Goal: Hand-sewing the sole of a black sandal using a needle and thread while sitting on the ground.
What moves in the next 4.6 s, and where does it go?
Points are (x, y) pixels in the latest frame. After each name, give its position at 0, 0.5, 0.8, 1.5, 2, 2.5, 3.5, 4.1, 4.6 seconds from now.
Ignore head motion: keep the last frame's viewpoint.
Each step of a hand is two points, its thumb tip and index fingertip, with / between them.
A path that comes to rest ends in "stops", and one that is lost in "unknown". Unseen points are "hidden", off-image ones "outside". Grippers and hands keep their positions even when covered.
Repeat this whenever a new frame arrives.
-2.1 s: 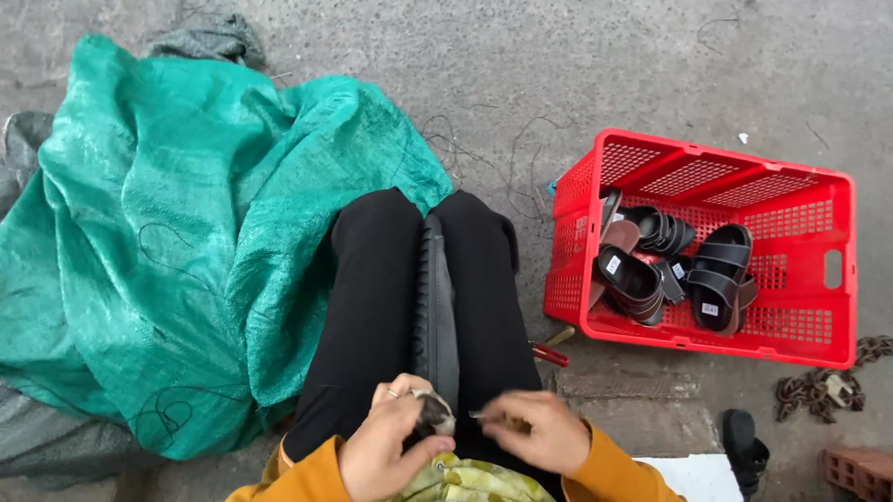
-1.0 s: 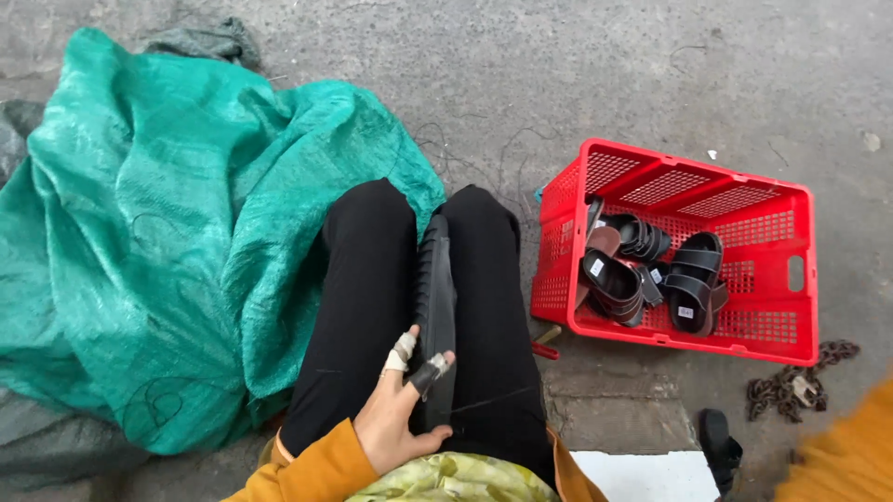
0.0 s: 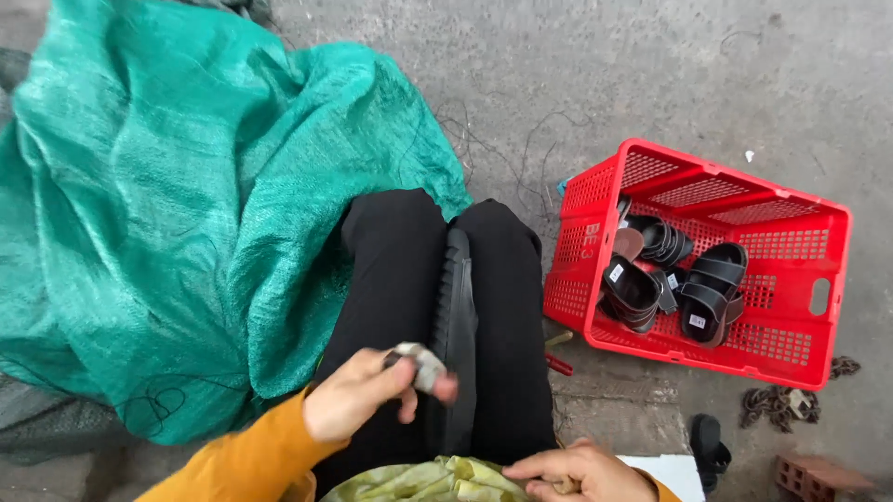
black sandal with ridged sole: (455, 339) (455, 339) (460, 337) (463, 337) (466, 324) (460, 324) (457, 333) (461, 335) (452, 332)
sewing awl needle: (555, 485) (520, 420) (489, 428) (474, 428) (502, 425) (471, 426) hidden (485, 445) (491, 421)
thin black thread: (439, 412) (388, 356) hidden hidden hidden hidden hidden hidden (344, 348)
left hand: (408, 355)/(443, 369) (340, 288)/(332, 257) (454, 463)/(447, 373) (455, 467)/(442, 393) (455, 452)/(451, 383) (429, 455)/(440, 438) (445, 466)/(423, 437) (414, 289)/(419, 314) (444, 447)/(435, 374)
right hand: (534, 490)/(514, 481) (531, 446)/(514, 415) (504, 445)/(473, 417) (479, 443)/(472, 424) (510, 440)/(477, 415) (476, 442)/(475, 413) (780, 370)/(785, 372) (490, 458)/(480, 436) (502, 436)/(468, 411)

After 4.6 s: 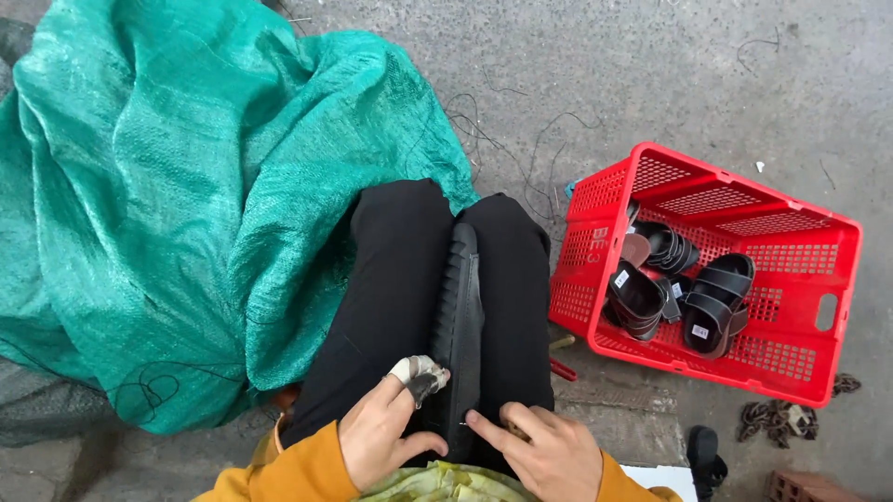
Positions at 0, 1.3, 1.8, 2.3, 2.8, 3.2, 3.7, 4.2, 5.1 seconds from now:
sewing awl needle: (495, 425) (485, 456) (479, 455) (490, 436) (511, 445) (494, 418) (487, 421) (483, 424) (541, 411)
thin black thread: (349, 349) (354, 412) (352, 419) (379, 357) (408, 290) (407, 392) (341, 359) (343, 372) (345, 398)
left hand: (448, 450)/(441, 376) (455, 468)/(456, 464) (446, 470)/(450, 465) (433, 440)/(423, 431) (380, 149)/(408, 164) (369, 301)/(375, 250) (452, 450)/(444, 368) (441, 443)/(449, 420) (463, 453)/(453, 450)
right hand: (507, 440)/(473, 414) (553, 452)/(537, 439) (515, 462)/(503, 447) (504, 463)/(501, 411) (489, 455)/(479, 447) (509, 433)/(475, 406) (500, 434)/(472, 402) (484, 442)/(487, 413) (583, 429)/(582, 404)

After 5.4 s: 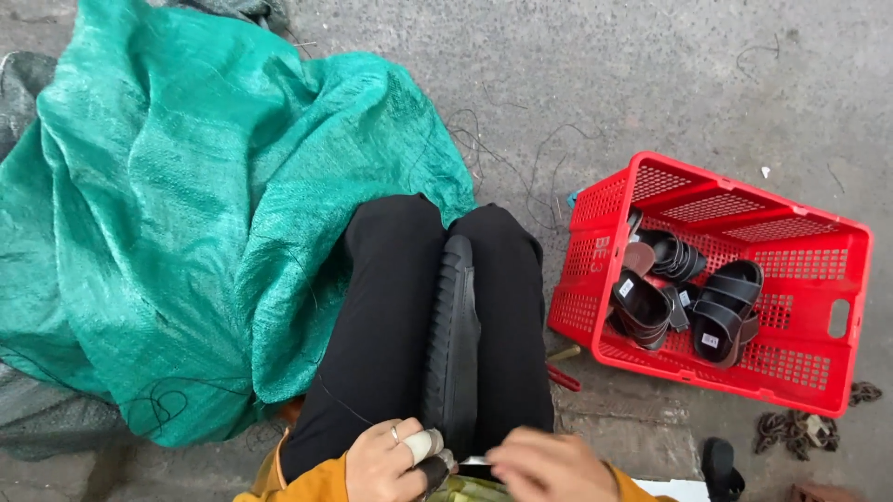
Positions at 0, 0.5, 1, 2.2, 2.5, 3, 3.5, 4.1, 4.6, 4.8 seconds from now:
sewing awl needle: (477, 460) (484, 436) (682, 341) (487, 421) (473, 424) (498, 427) (468, 422) (484, 434) (483, 436) (482, 447)
thin black thread: (346, 404) (348, 404) hidden (356, 345) (360, 347) hidden hidden (353, 412) stops
left hand: (460, 462)/(449, 457) (461, 461)/(450, 455) (445, 473)/(427, 412) (449, 451)/(445, 365) (450, 452)/(443, 381) (444, 434)/(440, 403) (428, 428)/(436, 409) (463, 440)/(459, 447) (467, 454)/(456, 449) (467, 455)/(456, 452)
right hand: (527, 458)/(516, 445) (508, 444)/(499, 426) (689, 371)/(692, 347) (509, 437)/(477, 407) (477, 440)/(475, 415) (498, 437)/(477, 412) (482, 436)/(477, 411) (517, 447)/(501, 430) (519, 445)/(509, 431) (525, 453)/(514, 435)

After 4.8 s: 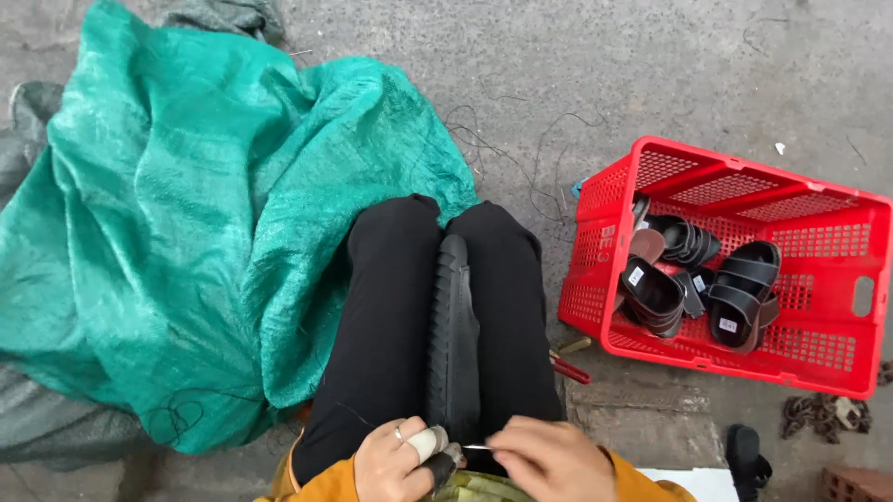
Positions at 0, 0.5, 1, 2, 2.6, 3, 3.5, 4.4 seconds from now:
sewing awl needle: (480, 448) (500, 461) (485, 426) (479, 425) (491, 457) (689, 417) (520, 466) (479, 415)
left hand: (465, 456)/(453, 454) (427, 438)/(437, 450) (349, 261)/(337, 280) (442, 457)/(424, 444) (456, 445)/(465, 433) (455, 456)/(442, 434) (420, 332)/(454, 346) (447, 450)/(438, 351)
right hand: (523, 452)/(511, 434) (499, 470)/(488, 426) (498, 438)/(475, 409) (480, 436)/(474, 407) (525, 457)/(502, 444) (708, 364)/(682, 376) (499, 461)/(492, 441) (495, 422)/(468, 400)

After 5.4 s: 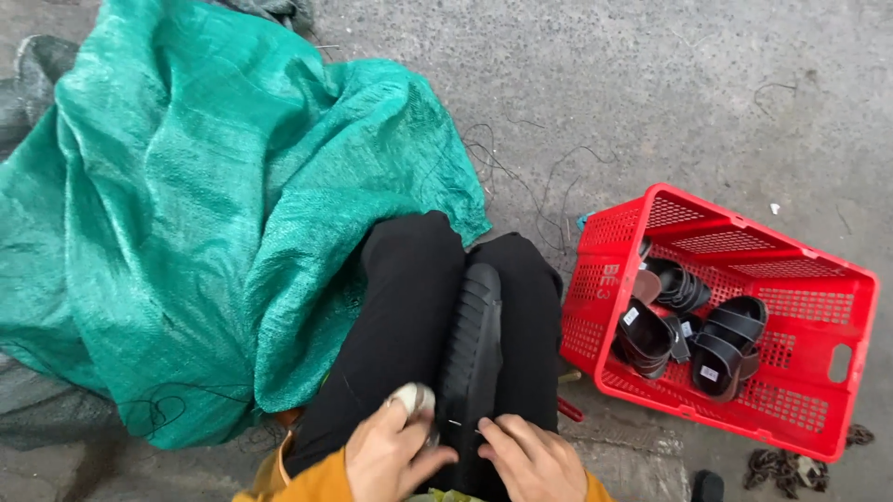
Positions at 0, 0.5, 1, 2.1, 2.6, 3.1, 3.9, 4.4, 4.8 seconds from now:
sewing awl needle: (477, 431) (539, 431) (600, 431) (510, 425) (479, 428) (499, 427) (519, 426) (492, 421) (579, 427)
thin black thread: hidden hidden (520, 432) hidden hidden (374, 359) (370, 356) (367, 383) (364, 405)
left hand: (455, 469)/(438, 434) (475, 450)/(472, 418) (470, 464)/(456, 463) (457, 440)/(465, 355) (462, 463)/(467, 369) (473, 462)/(471, 372) (473, 455)/(469, 364) (450, 462)/(451, 445) (467, 453)/(474, 415)
right hand: (486, 449)/(485, 421) (552, 463)/(512, 427) (632, 431)/(624, 416) (516, 439)/(490, 410) (486, 440)/(478, 417) (508, 442)/(495, 420) (524, 441)/(489, 414) (493, 442)/(494, 411) (561, 452)/(522, 419)

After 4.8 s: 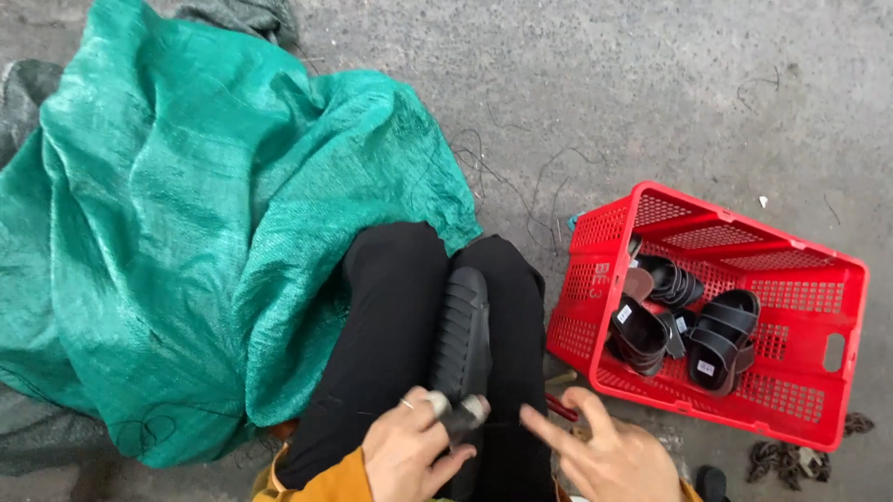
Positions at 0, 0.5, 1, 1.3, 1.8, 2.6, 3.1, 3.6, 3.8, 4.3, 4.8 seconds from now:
sewing awl needle: (572, 430) (492, 438) (498, 447) (511, 461) (532, 486) (499, 422) (499, 427) (526, 438) (511, 465) (624, 458) (510, 442)
thin black thread: (356, 411) (355, 415) (359, 410) (515, 459) (457, 408) (378, 339) (372, 357) (366, 376) (364, 384) (419, 368) (476, 352)
left hand: (459, 458)/(465, 419) (458, 458)/(449, 465) (455, 453)/(452, 460) (454, 439)/(441, 455) (437, 349)/(463, 355) (451, 450)/(456, 355) (458, 453)/(449, 384) (453, 434)/(452, 404) (463, 442)/(483, 417) (461, 458)/(453, 411) (445, 247)/(468, 274)
right hand: (555, 455)/(515, 423) (514, 453)/(504, 434) (532, 463)/(518, 440) (605, 475)/(601, 457) (508, 482)/(499, 463) (508, 434)/(480, 401) (495, 444)/(482, 418) (530, 446)/(509, 429) (554, 465)/(522, 442) (682, 424)/(673, 386) (492, 449)/(486, 442)

